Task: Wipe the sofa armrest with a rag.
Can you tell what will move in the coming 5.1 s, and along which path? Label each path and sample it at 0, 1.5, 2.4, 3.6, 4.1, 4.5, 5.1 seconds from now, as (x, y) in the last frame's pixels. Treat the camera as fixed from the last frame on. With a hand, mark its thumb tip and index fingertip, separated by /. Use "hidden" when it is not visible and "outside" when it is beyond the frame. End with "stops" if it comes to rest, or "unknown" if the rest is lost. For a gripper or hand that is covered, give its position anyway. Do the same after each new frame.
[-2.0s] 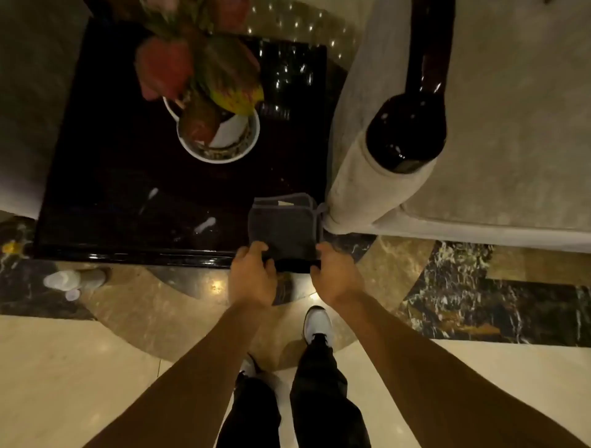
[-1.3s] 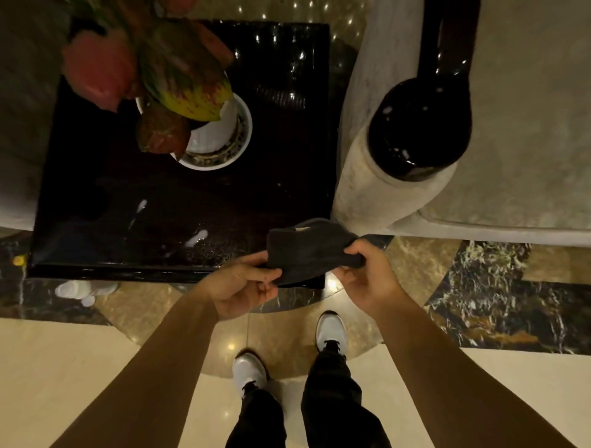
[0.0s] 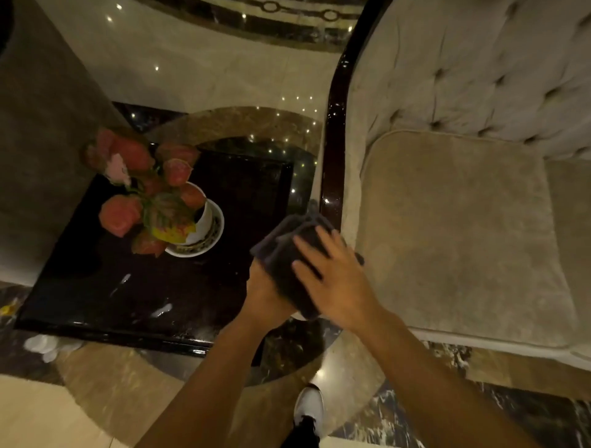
dark gray rag: (297, 259) (315, 245) (324, 188) (354, 55) (363, 32) outside outside
left hand: (308, 294)/(282, 247) (326, 300)/(292, 249) (343, 234)/(316, 232) (350, 103)/(323, 103) (358, 62)/(334, 69) (381, 16)/(359, 21) outside
right hand: (297, 263)/(291, 237) (317, 256)/(308, 224) (310, 203)/(301, 189) (337, 48)/(333, 58) (360, 31)/(352, 29) outside outside

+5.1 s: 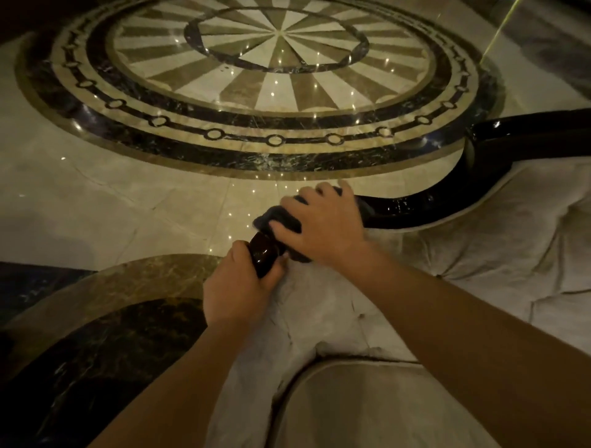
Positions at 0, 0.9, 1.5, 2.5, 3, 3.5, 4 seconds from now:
dark gray rag: (309, 218) (376, 214) (582, 131) outside outside outside outside
left hand: (283, 259)/(255, 258) (305, 243)/(273, 221) (507, 107)/(488, 109) outside/(546, 136) (586, 110)/(548, 137) outside outside
right hand: (277, 217)/(295, 209) (382, 212)/(358, 189) (534, 121)/(521, 122) outside outside outside outside

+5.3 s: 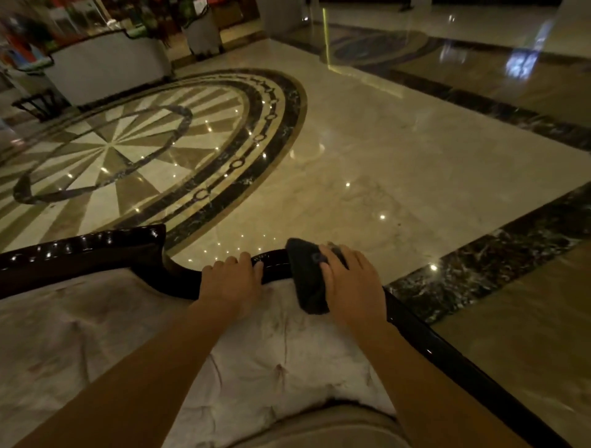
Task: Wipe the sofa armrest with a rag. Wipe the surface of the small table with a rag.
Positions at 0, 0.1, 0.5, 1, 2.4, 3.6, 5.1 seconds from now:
dark gray rag: (319, 275) (343, 281) (460, 382) outside outside hidden hidden
left hand: (260, 264)/(247, 268) (273, 259)/(255, 262) (414, 310)/(385, 295) outside outside unknown
right hand: (328, 266)/(326, 249) (351, 282)/(352, 260) (464, 377)/(471, 344) outside outside unknown

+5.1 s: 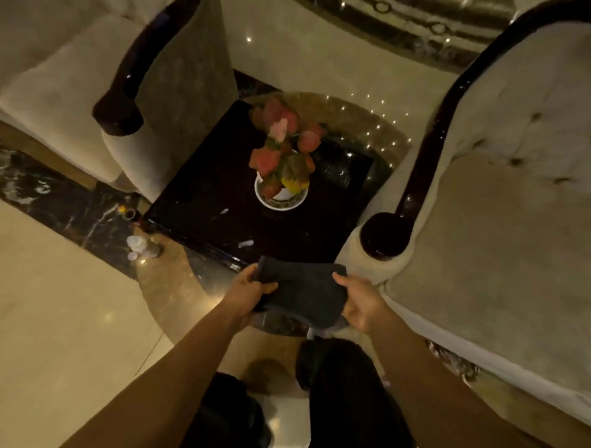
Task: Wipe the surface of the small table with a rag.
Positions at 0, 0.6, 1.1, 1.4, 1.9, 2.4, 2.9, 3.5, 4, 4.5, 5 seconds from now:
dark gray rag: (302, 290) (295, 245) (303, 243) (303, 250) (309, 244) (297, 245) (280, 243) (264, 258) (286, 253) (276, 230) (265, 217)
red-leaved plant in white pot with saucer: (282, 181) (282, 181) (282, 181) (282, 181) (282, 181) (282, 181) (282, 181) (282, 181) (282, 181) (272, 162) (254, 153)
left hand: (275, 287)/(274, 267) (241, 208)/(236, 202) (212, 203)/(210, 199) (211, 205)/(210, 195) (211, 204)/(211, 191) (224, 221)/(211, 192) (224, 222)/(211, 192) (237, 212)/(222, 188) (261, 198)/(263, 197) (253, 181)/(259, 180) (236, 171)/(240, 168)
right hand: (331, 277)/(325, 276) (277, 236)/(299, 222) (289, 235)/(308, 224) (294, 244)/(308, 228) (297, 237)/(313, 224) (280, 237)/(299, 225) (261, 235)/(278, 221) (250, 260)/(249, 241) (276, 257)/(270, 241) (261, 233)/(259, 215) (254, 221)/(248, 206)

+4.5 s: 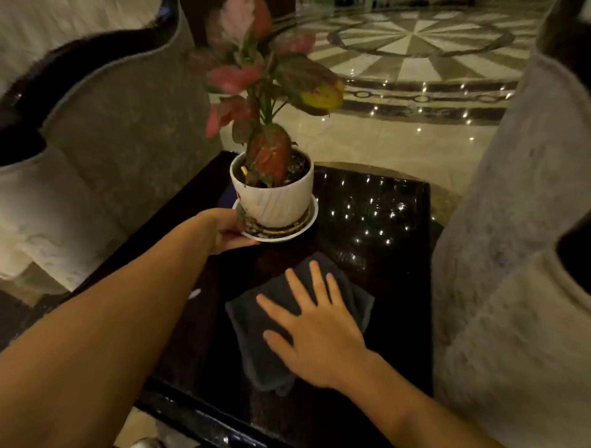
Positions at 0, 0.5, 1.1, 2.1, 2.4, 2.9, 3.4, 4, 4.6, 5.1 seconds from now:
dark gray rag: (297, 319) (272, 295) (366, 214) (312, 300) (353, 279) (349, 337) (343, 423) (344, 258) (371, 192) (301, 305)
red-leaved plant in white pot with saucer: (273, 192) (243, 187) (232, 189) (235, 181) (235, 181) (238, 185) (240, 189) (246, 185) (245, 191) (261, 185)
left hand: (245, 235)/(255, 230) (216, 224)/(223, 220) (216, 227)/(218, 222) (221, 222)/(226, 214) (222, 220)/(226, 213) unknown
right hand: (267, 330)/(259, 290) (250, 305)/(237, 278) (339, 208)/(354, 193) (279, 303)/(286, 273) (321, 262)/(334, 232) unknown

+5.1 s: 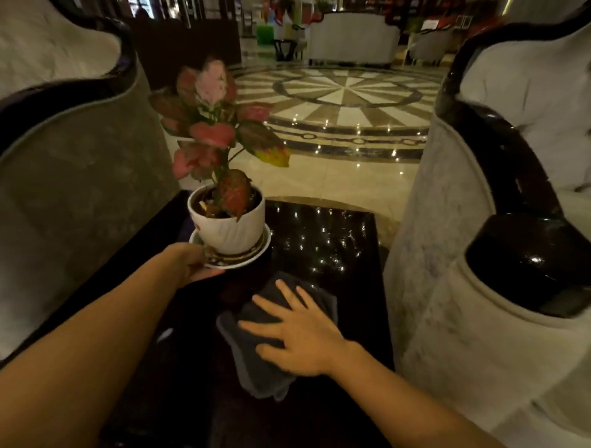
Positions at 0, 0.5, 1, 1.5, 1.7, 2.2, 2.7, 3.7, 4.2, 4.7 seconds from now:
dark gray rag: (275, 333) (303, 425) (292, 422) (167, 345) (197, 262) (179, 273) (178, 271) (178, 231) (184, 220) (183, 242)
red-leaved plant in white pot with saucer: (228, 222) (278, 243) (298, 248) stops
left hand: (208, 264)/(211, 254) (260, 284)/(259, 283) (242, 268)/(238, 288) (68, 329)/(51, 320) (65, 332)/(48, 319) (62, 333)/(47, 318) (83, 322)/(57, 314) (104, 310)/(75, 296) (104, 309)/(75, 296) (88, 307)/(70, 298)
right hand: (259, 345)/(241, 318) (274, 447)/(249, 397) (255, 446)/(237, 392) (136, 366)/(126, 329) (165, 270)/(179, 247) (139, 283)/(152, 257) (143, 283)/(150, 260) (145, 239)/(155, 222) (152, 227)/(162, 212) (148, 247)/(165, 228)

